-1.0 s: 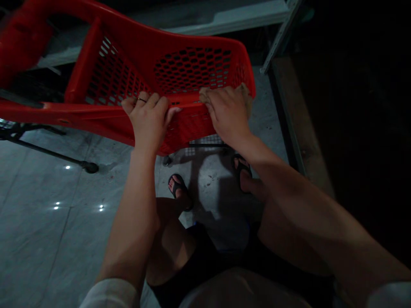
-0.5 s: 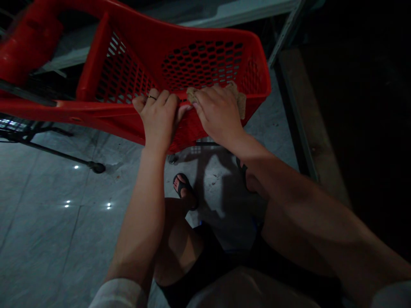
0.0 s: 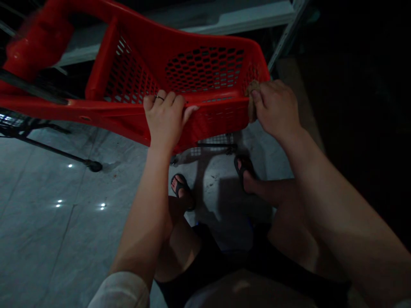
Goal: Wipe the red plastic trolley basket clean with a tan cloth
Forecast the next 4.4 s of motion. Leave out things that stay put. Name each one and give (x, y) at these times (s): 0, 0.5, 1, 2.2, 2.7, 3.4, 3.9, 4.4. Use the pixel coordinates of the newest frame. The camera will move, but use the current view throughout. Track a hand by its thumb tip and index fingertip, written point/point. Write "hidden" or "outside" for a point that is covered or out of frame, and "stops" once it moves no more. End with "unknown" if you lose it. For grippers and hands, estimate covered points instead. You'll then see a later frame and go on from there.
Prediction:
red plastic shopping trolley: (157, 73) (162, 71) (159, 74) (153, 88) (161, 78) (184, 75) (185, 76) (182, 78)
tan cloth: (254, 96) (247, 101) (248, 97) (226, 114) (231, 100) (236, 86) (204, 96) (248, 78)
left hand: (197, 100)/(186, 109) (195, 100)/(186, 108) (201, 106)/(192, 108) (122, 113)/(131, 107) (177, 117)/(166, 92) (177, 107)/(183, 97) (175, 104)/(180, 98) (180, 95)/(182, 88)
right hand: (254, 92)/(247, 95) (207, 99)/(206, 101) (246, 91)/(240, 97) (218, 112)/(215, 114) (194, 100)/(194, 107) (225, 83)/(224, 98) (196, 98)/(197, 102) (254, 84)/(247, 70)

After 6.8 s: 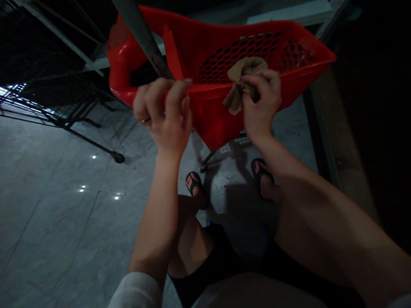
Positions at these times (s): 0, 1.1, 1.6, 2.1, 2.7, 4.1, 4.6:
red plastic shopping trolley: (209, 77) (209, 74) (215, 66) (211, 70) (207, 68) (210, 67) (205, 74)
tan cloth: (243, 79) (244, 84) (248, 79) (234, 96) (220, 114) (230, 114) (234, 109)
left hand: (182, 96)/(176, 82) (193, 93)/(168, 88) (190, 75)/(174, 83) (166, 83)/(159, 90) (163, 81)/(161, 95) (156, 93)/(157, 106) (176, 100)/(163, 99)
right hand: (250, 93)/(238, 80) (242, 107)/(244, 97) (240, 101)/(248, 92) (236, 104)/(237, 104) (218, 117)/(223, 115) (235, 124)/(226, 115) (238, 121)/(225, 112)

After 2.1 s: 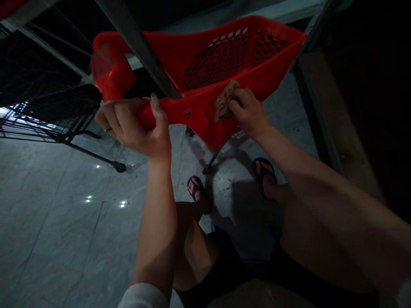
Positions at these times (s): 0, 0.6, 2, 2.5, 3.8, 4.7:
red plastic shopping trolley: (196, 81) (190, 82) (194, 80) (192, 85) (199, 82) (190, 88)
tan cloth: (227, 100) (214, 120) (224, 119) (227, 114) (253, 104) (274, 85)
left hand: (151, 100)/(146, 106) (145, 101)/(147, 111) (140, 113)/(144, 124) (165, 113)/(153, 113) (143, 108)/(140, 118) (135, 113)/(141, 123)
right hand: (229, 108)/(231, 108) (212, 123)/(217, 121) (230, 129)/(220, 121) (232, 125)/(218, 117) (247, 109)/(254, 98) (262, 82)/(262, 68)

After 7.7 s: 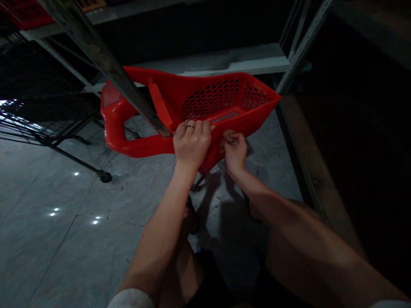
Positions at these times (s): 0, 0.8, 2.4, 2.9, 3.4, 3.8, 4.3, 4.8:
tan cloth: (229, 139) (240, 137) hidden hidden (227, 157) (231, 154) (236, 151) (240, 149)
left hand: (212, 124)/(209, 131) (211, 124)/(207, 131) (208, 127)/(201, 128) (208, 127)/(203, 130) stops

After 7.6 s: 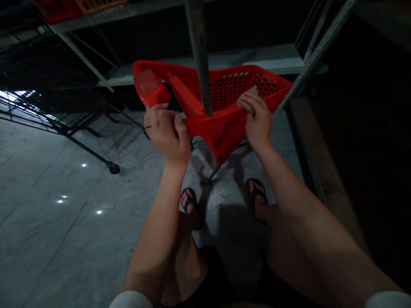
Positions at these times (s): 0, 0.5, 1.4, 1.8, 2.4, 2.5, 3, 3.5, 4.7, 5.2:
red plastic shopping trolley: (209, 104) (202, 100) (205, 104) (210, 109) (223, 107) (223, 108) (227, 104) (235, 88) (233, 94) (233, 90)
tan cloth: (248, 97) (241, 108) (256, 105) (276, 92) (273, 84) (284, 85) (332, 62) (261, 75) (327, 68) (243, 117)
left hand: (175, 118)/(181, 122) (200, 124)/(213, 119) (213, 130)/(230, 125) (184, 104)/(196, 91) (218, 120)/(223, 100) (212, 125)/(223, 103) (198, 119)/(200, 109) (223, 124)/(226, 108) (207, 127)/(214, 107) (207, 126)/(207, 109)
right hand: (248, 114)/(237, 99) (237, 130)/(226, 104) (250, 135)/(240, 115) (287, 115)/(274, 100) (245, 118)/(220, 108) (253, 121)/(229, 110) (301, 101)/(283, 86) (250, 122)/(230, 99) (314, 110)/(326, 81) (227, 150)/(205, 149)

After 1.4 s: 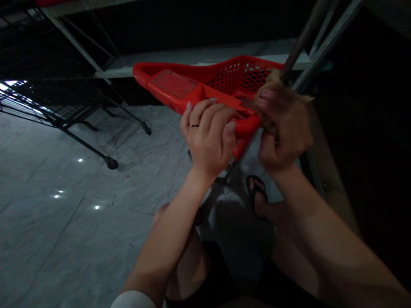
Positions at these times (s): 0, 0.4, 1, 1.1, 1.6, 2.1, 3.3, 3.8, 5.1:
red plastic shopping trolley: (218, 94) (220, 102) (236, 98) (236, 99) (238, 96) (248, 79) (247, 84) (246, 80) (251, 87)
tan cloth: (275, 96) (294, 82) (296, 72) (307, 73) (357, 50) (283, 61) (348, 58) (253, 111) (329, 67)
left hand: (226, 122)/(242, 118) (193, 95)/(205, 82) (229, 113)/(235, 91) (223, 118)/(235, 95) (208, 112)/(209, 101) (234, 118)/(237, 101) (217, 121)/(226, 98) (217, 119)/(217, 101) (218, 109)/(222, 102)
right hand: (263, 129)/(259, 106) (303, 108)/(292, 91) (260, 110)/(233, 99) (269, 113)/(242, 101) (317, 93)/(300, 76) (265, 115)/(247, 88) (329, 104)/(349, 71) (235, 145)/(212, 144) (327, 102)/(331, 65)

